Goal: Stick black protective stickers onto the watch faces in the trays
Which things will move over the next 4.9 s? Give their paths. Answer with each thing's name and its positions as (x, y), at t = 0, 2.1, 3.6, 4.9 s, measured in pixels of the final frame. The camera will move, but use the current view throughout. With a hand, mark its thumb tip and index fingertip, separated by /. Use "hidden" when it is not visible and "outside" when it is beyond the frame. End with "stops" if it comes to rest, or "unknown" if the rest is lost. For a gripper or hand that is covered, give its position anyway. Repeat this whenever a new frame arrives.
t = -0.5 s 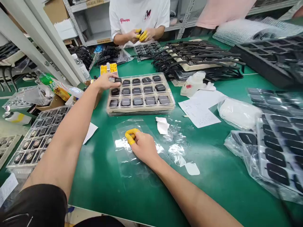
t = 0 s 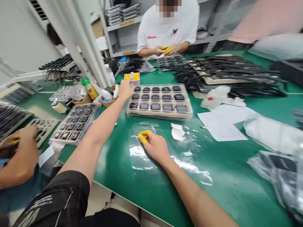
clear plastic tray of watches: (76, 122) (156, 96) stops
black square watch body: hidden (181, 105) (153, 145) (149, 143)
small white wiping cloth: (178, 132) (178, 132) (178, 132) (158, 149)
left hand: (133, 92)/(134, 86) (138, 90)/(135, 90) (161, 150)/(158, 149) (151, 152)/(151, 139)
right hand: (142, 137)/(140, 138) (187, 100)/(183, 104) (161, 145)/(158, 147) (148, 140)/(147, 140)

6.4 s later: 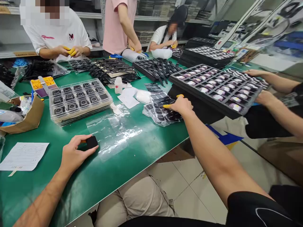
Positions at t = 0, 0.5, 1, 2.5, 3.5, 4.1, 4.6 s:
black square watch body: (91, 143) (87, 135) (63, 130) (94, 139) (94, 139) (100, 143) (100, 144)
clear sheet of black stickers: (162, 104) (134, 124) (86, 158) (75, 167) (78, 167) (78, 163) (78, 163)
black protective sticker: hidden hidden (90, 174) (90, 174) (93, 173) (90, 144) (90, 144)
left hand: (98, 145)/(93, 137) (93, 140)/(85, 132) (72, 131)/(60, 127) (92, 149)/(85, 138) (92, 147)/(85, 139) (95, 150)/(91, 137) (95, 150)/(92, 138)

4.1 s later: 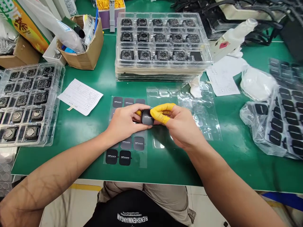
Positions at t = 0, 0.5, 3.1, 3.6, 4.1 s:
black square watch body: (147, 117) (146, 118) (192, 80) stops
black protective sticker: (148, 117) (148, 117) (192, 80) stops
left hand: (152, 129)/(151, 109) (151, 128)/(151, 110) (122, 162)/(142, 142) (121, 154)/(135, 141) (108, 114)/(91, 89)

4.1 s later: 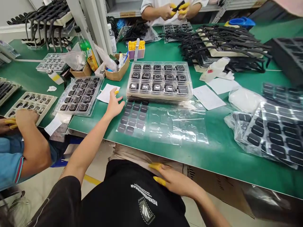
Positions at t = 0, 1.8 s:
clear plastic tray of watches: (158, 78) (198, 20)
stack of beige watch trays: (159, 96) (161, 77)
left hand: (125, 104)/(119, 89) (154, 96)/(154, 85)

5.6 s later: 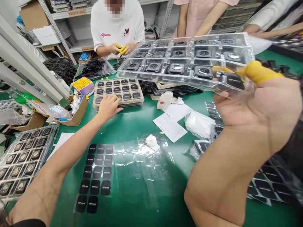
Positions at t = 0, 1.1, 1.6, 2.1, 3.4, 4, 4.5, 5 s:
black square watch body: (234, 81) (234, 81) (234, 81) (144, 143) (142, 141) stops
black square watch body: (204, 72) (204, 72) (204, 72) (204, 72) (124, 166) (114, 150) (106, 148) (122, 157)
clear sheet of black stickers: (97, 177) (97, 177) (97, 177) (97, 177) (97, 177) (97, 197) (103, 194) (120, 184)
left hand: (120, 105)/(119, 99) (146, 189)/(146, 166) (100, 208)/(104, 187) unknown

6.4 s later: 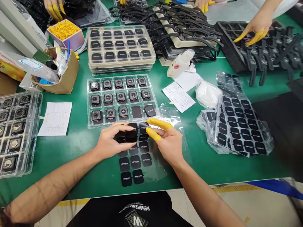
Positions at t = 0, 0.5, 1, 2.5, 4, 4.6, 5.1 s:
black protective sticker: (144, 125) (145, 126) (150, 124) (148, 126) (129, 132) stops
left hand: (135, 143)/(132, 131) (134, 140)/(134, 132) (132, 138)/(133, 131) stops
right hand: (146, 129)/(149, 122) (147, 128)/(152, 119) (148, 128)/(155, 122) (142, 129)/(151, 122) (130, 129)/(134, 128) stops

